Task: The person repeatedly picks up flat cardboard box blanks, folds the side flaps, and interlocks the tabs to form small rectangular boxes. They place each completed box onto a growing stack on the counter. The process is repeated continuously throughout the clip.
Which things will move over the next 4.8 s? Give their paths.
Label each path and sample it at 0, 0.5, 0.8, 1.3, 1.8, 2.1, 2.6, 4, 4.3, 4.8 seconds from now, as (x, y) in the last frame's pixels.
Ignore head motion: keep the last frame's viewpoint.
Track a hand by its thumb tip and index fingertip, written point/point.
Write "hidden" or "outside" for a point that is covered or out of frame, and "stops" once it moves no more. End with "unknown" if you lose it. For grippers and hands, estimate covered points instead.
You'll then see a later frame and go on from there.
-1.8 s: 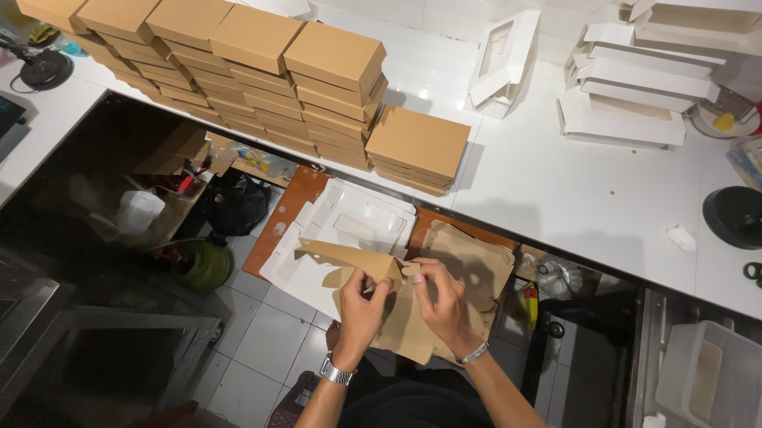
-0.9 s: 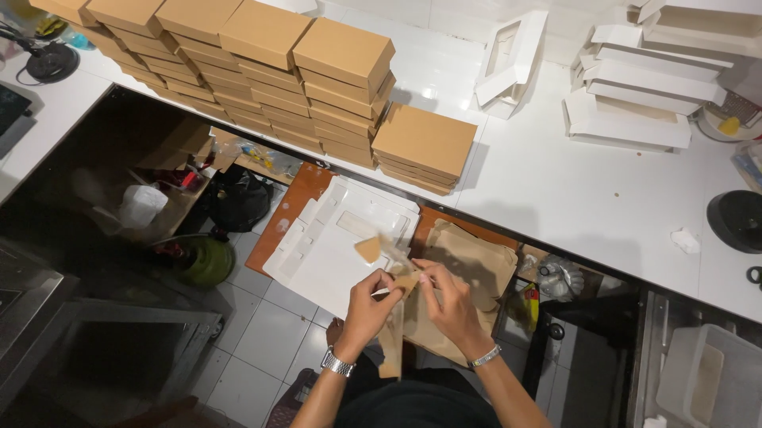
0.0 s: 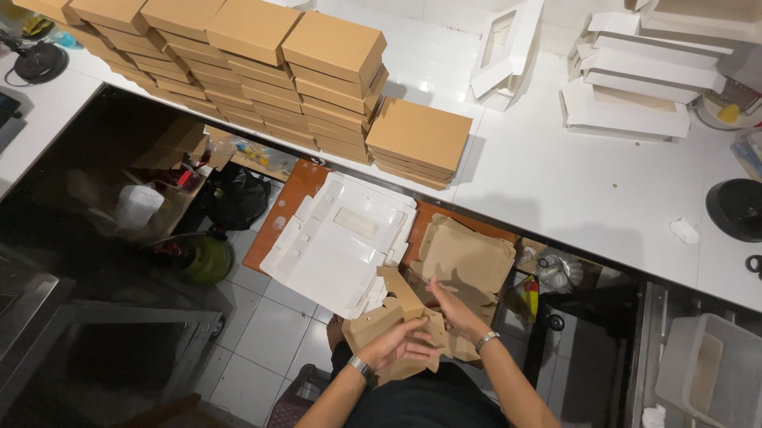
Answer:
brown cardboard box: (395, 321) (412, 288) (449, 299) (467, 284) (461, 283) (464, 290) (455, 290) (450, 281) stops
brown cardboard box: (419, 137) (419, 137) (419, 137) (419, 137) (419, 137) (419, 137) (419, 137) (423, 135) (364, 223) (304, 258)
left hand: (427, 316)/(428, 322) (448, 324)/(455, 284) (427, 378)/(450, 381) (394, 333)/(412, 324) (406, 343)/(408, 332) (400, 338)/(394, 325) (399, 307)/(387, 304) (350, 310)/(357, 299) (351, 261)/(325, 189) (261, 269)/(286, 218)
right hand: (430, 281)/(425, 283) (478, 268)/(431, 278) (523, 277)/(487, 279) (497, 297)/(499, 296) (500, 286)/(501, 288) (504, 292)/(505, 292) (487, 302)/(491, 294) (407, 172)/(414, 105) (359, 235)/(361, 183) (370, 228)/(377, 200)

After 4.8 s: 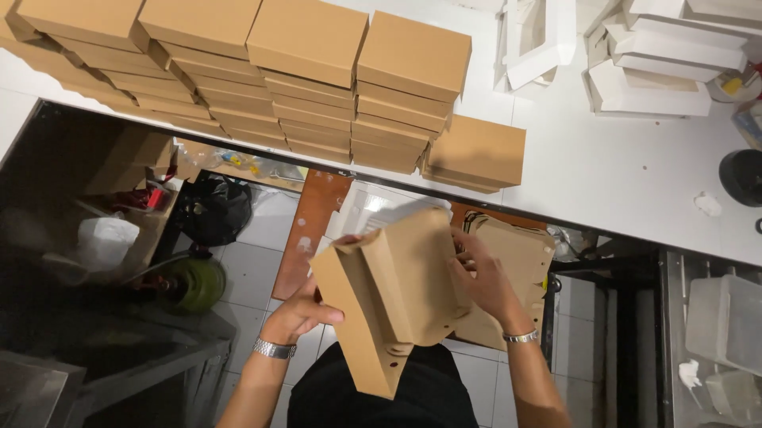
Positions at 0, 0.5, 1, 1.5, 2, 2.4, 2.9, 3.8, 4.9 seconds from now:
brown cardboard box: (387, 297) (387, 262) (398, 267) (351, 234) (366, 270) (385, 237) (414, 223) (403, 246) (419, 243)
left hand: (342, 317)/(348, 250) (377, 232)/(384, 220) (359, 230)/(363, 231) (301, 214)/(306, 214) (334, 229)/(330, 234) (413, 229)/(409, 227) (419, 213)/(418, 227) (475, 231)/(456, 218) (458, 235)/(451, 235)
right hand: (455, 256)/(453, 223) (430, 223)/(413, 222) (371, 232)/(375, 236) (417, 220)/(438, 203) (434, 225)/(446, 230) (410, 228)/(422, 233) (451, 232)/(466, 222) (473, 250)/(480, 239) (474, 246)/(476, 235)

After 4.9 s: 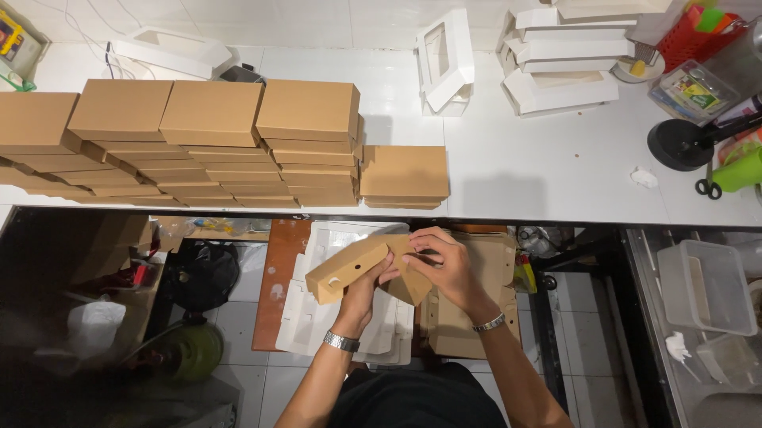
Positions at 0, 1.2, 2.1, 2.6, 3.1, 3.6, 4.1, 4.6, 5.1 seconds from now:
brown cardboard box: (369, 267) (360, 256) (425, 292) (442, 330) (469, 309) (446, 312) (461, 327) (459, 312) (428, 288)
left hand: (394, 252)/(394, 253) (395, 263)/(370, 239) (376, 277)/(375, 274) (452, 289)/(446, 283) (427, 274)/(433, 293) (477, 295)/(433, 267) (474, 306)/(459, 291) (477, 316)/(464, 321) (467, 342)/(472, 341)
right hand: (407, 257)/(408, 248) (405, 285)/(414, 272) (451, 346)/(446, 269) (459, 288)/(464, 278) (483, 286)/(478, 280) (475, 283)/(475, 280) (479, 307)/(479, 299) (497, 268)/(487, 278) (459, 301)/(475, 274)

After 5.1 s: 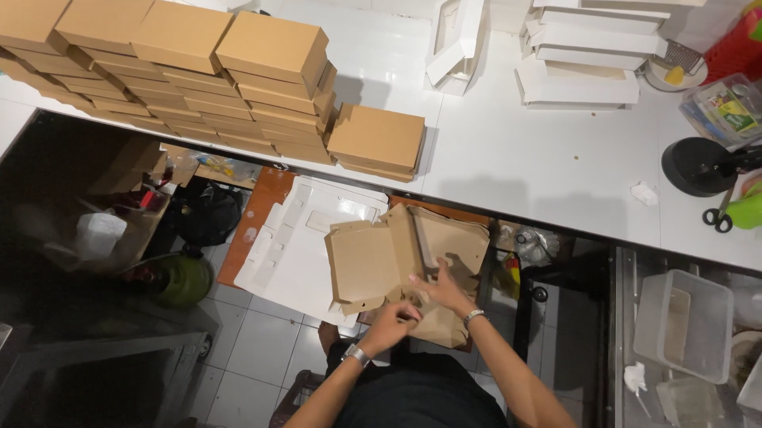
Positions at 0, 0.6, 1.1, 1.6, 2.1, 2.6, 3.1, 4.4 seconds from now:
brown cardboard box: (387, 259) (408, 264) (428, 296) (432, 281) (435, 275) (430, 277) (435, 267) (426, 268)
left hand: (412, 319)/(417, 319) (390, 299)/(381, 288) (400, 300)/(396, 289) (396, 284)/(386, 274) (390, 282)/(395, 264) (406, 244)/(422, 223) (423, 311)/(426, 269) (319, 318)/(311, 296)
right hand: (411, 277)/(441, 257) (434, 311)/(443, 305) (503, 314)/(493, 311) (471, 305)/(473, 295) (469, 286)/(472, 279) (438, 270)/(464, 230) (413, 318)/(431, 276) (357, 171)/(357, 100)

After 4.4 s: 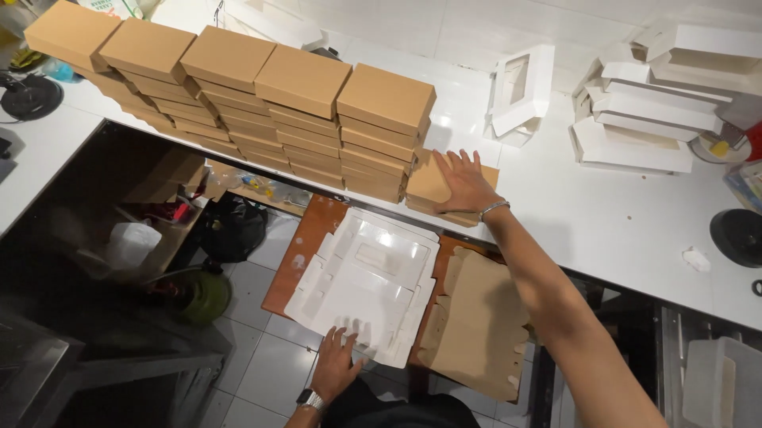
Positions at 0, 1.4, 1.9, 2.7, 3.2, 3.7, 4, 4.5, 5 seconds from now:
brown cardboard box: (450, 184) (369, 292) (372, 300) (383, 305) (402, 263) (384, 249) (384, 256) (379, 273) (362, 291)
left hand: (367, 359)/(358, 335) (369, 262)/(376, 250) (371, 245)/(374, 249) (425, 293)/(425, 284) (388, 263)/(395, 269) (370, 243)/(373, 253) (368, 243)/(372, 252) (405, 284)/(402, 275) (389, 278)/(388, 284)
right hand: (430, 217)/(436, 151) (409, 279)/(398, 259) (421, 288)/(412, 257) (429, 286)/(430, 289) (399, 298)/(417, 275) (409, 276)/(423, 264) (396, 276)/(427, 257) (403, 283)/(425, 261) (395, 293)/(402, 268)

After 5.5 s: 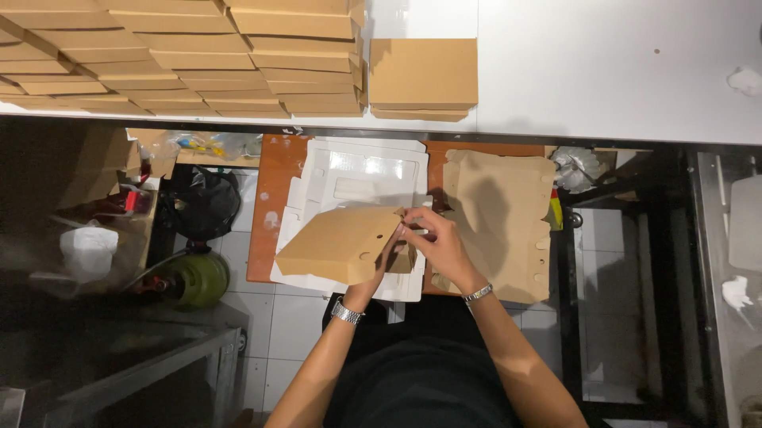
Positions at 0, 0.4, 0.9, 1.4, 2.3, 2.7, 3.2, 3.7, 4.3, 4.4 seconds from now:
brown cardboard box: (345, 244) (325, 245) (316, 228) (296, 211) (340, 241) (383, 271) (459, 268) (466, 259) (455, 262) (454, 259)
left hand: (399, 233)/(392, 222) (384, 244)/(374, 235) (370, 243)/(369, 225) (359, 249)/(344, 207) (304, 195)/(317, 196) (418, 236)/(414, 219) (466, 235)/(448, 259) (453, 221)/(448, 215) (473, 248)/(449, 226) (468, 245)/(454, 225)
right hand: (399, 228)/(403, 221) (394, 245)/(395, 252) (369, 244)/(375, 235) (354, 257)/(360, 246) (397, 275)/(410, 215) (431, 235)/(443, 220) (500, 237)/(492, 237) (485, 252)/(489, 216) (486, 240)/(491, 243) (491, 234)/(489, 236)

